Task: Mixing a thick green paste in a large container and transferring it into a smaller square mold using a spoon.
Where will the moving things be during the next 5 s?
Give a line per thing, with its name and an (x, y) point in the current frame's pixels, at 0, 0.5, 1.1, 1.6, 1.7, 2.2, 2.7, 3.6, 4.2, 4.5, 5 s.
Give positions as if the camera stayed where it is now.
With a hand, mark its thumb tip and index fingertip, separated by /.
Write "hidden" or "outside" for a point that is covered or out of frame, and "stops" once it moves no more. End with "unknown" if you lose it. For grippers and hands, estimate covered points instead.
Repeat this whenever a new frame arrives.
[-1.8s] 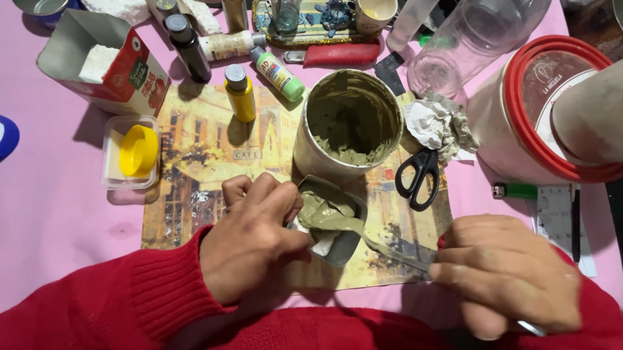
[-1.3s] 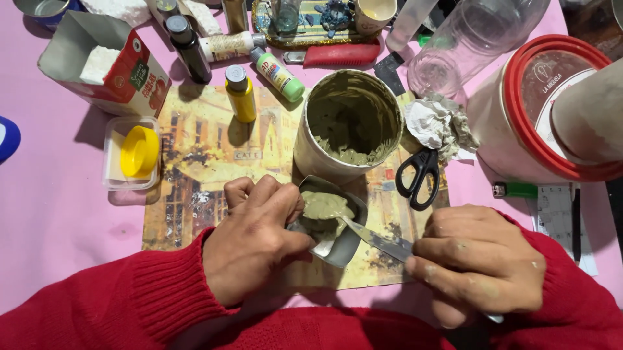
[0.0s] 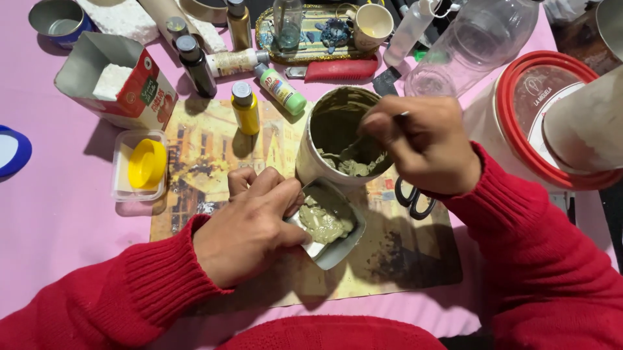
metal spoon: (368, 137) (438, 115) (470, 181) (396, 219) (405, 220) (410, 220) (391, 213) (393, 238) (389, 233) (379, 232) (370, 235)
right hand: (373, 116)/(370, 129) (523, 73)/(477, 110) (595, 138)/(558, 154) (454, 227)/(437, 207) (448, 237)/(434, 214) (479, 234)/(457, 214) (442, 219)/(436, 205) (441, 300)/(408, 245) (437, 292)/(408, 240) (416, 282)/(396, 233) (400, 289)/(384, 240)

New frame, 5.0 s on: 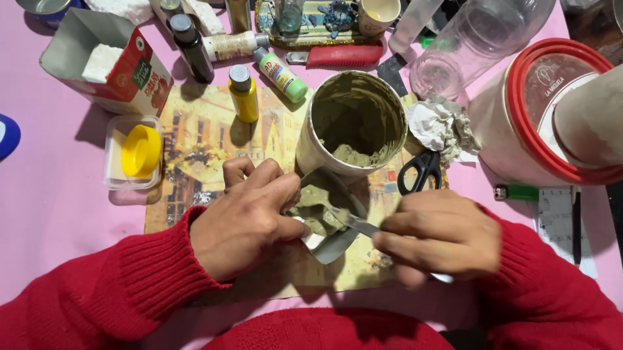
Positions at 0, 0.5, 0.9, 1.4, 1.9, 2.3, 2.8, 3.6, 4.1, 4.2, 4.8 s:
metal spoon: (370, 230) (391, 233) (399, 229) (409, 228) (410, 210) (417, 212) (415, 204) (385, 119) (394, 119) (405, 111) (443, 98)
right hand: (401, 288)/(385, 235) (446, 306)/(417, 246) (457, 290)/(424, 234) (475, 246)/(439, 213) (473, 232)/(449, 207) (488, 229)/(450, 200) (492, 181)/(447, 173) (413, 84)/(397, 95) (436, 57)/(414, 96) (465, 45)/(435, 82) (525, 41)/(489, 74)

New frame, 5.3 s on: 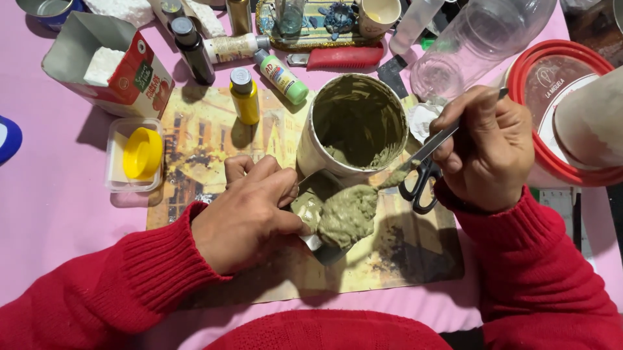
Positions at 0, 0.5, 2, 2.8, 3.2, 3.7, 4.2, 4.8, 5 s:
metal spoon: (409, 166) (401, 188) (383, 228) (413, 216) (407, 221) (385, 226) (391, 235) (417, 249) (414, 245)
right hand: (492, 94)/(449, 129) (488, 154)/(437, 166) (414, 242)/(391, 218) (478, 223)/(430, 198) (496, 236)/(437, 214) (442, 243)/(404, 218) (419, 278)/(394, 241) (490, 305)/(425, 249) (484, 293)/(422, 240)

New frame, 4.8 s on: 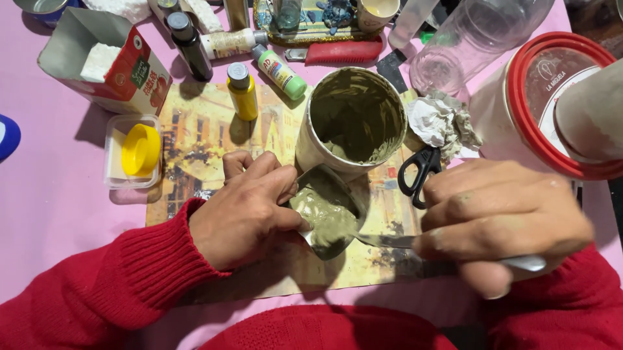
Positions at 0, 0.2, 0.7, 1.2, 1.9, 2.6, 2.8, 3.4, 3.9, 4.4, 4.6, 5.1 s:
metal spoon: (414, 243) (411, 239) (395, 226) (465, 81) (411, 108) (446, 148) (416, 200) (412, 209) (417, 205) (414, 204) (421, 212) (404, 220)
left hand: (285, 232)/(300, 233) (286, 233)/(302, 234) (287, 233)/(300, 234) (291, 238)/(298, 235) (291, 243)/(295, 236) (291, 237)/(300, 234) (286, 234)/(297, 233) stops
right hand: (486, 298)/(422, 243) (481, 285)/(420, 234) (452, 252)/(415, 215) (463, 98)/(446, 102) (471, 49)/(442, 81) (555, 74)/(501, 118) (530, 178)/(493, 161) (481, 203)/(439, 193) (487, 192)/(448, 189) (490, 199)/(436, 186) (502, 218)/(444, 199) (458, 256)/(419, 212)

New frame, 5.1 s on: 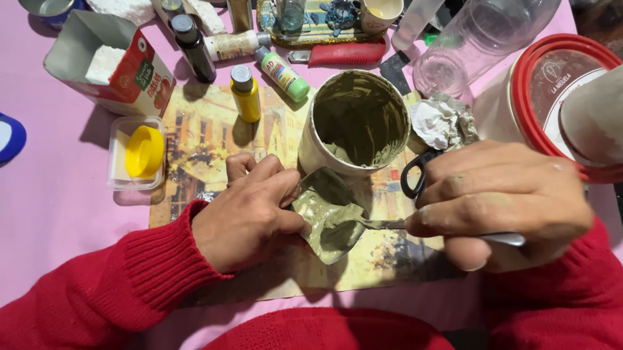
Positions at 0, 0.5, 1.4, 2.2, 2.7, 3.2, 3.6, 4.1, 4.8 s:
metal spoon: (407, 225) (421, 211) (400, 220) (385, 241) (391, 259) (451, 234) (466, 106) (372, 129) (465, 88)
left hand: (284, 237)/(298, 236) (284, 236)/(300, 234) (284, 234)/(301, 234) (312, 254)/(315, 241) (313, 255)/(317, 242) (298, 243)/(305, 230) (306, 267)/(296, 156) (311, 260)/(291, 162) (310, 260)/(293, 163)
right hand: (461, 263)/(422, 217) (509, 225)/(448, 199) (454, 225)/(418, 204) (382, 252)/(404, 238) (410, 326)/(413, 265) (611, 260)/(561, 237) (560, 101)/(537, 98) (382, 99)/(379, 112) (577, 32)/(521, 80)

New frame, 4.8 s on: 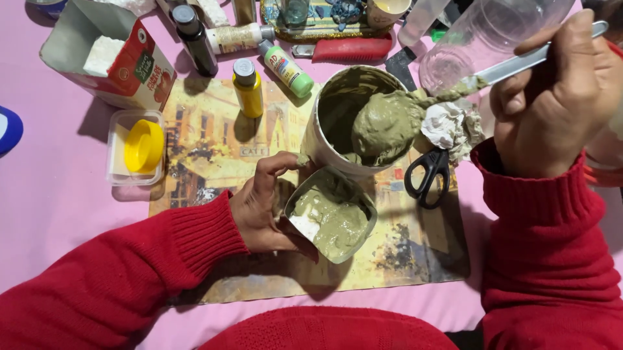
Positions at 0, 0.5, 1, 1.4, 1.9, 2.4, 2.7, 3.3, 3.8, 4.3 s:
metal spoon: (472, 86) (399, 202) (418, 232) (403, 236) (389, 238) (395, 235) (360, 233) (430, 249) (432, 249) (397, 234)
right hand: (591, 29)/(531, 79) (492, 216)/(481, 175) (513, 279)/(450, 233) (511, 285)/(447, 235) (458, 291)/(412, 247) (489, 303)/(430, 243) (408, 285)/(377, 242) (523, 318)/(468, 256) (536, 323)/(470, 271) (473, 299)/(423, 245)

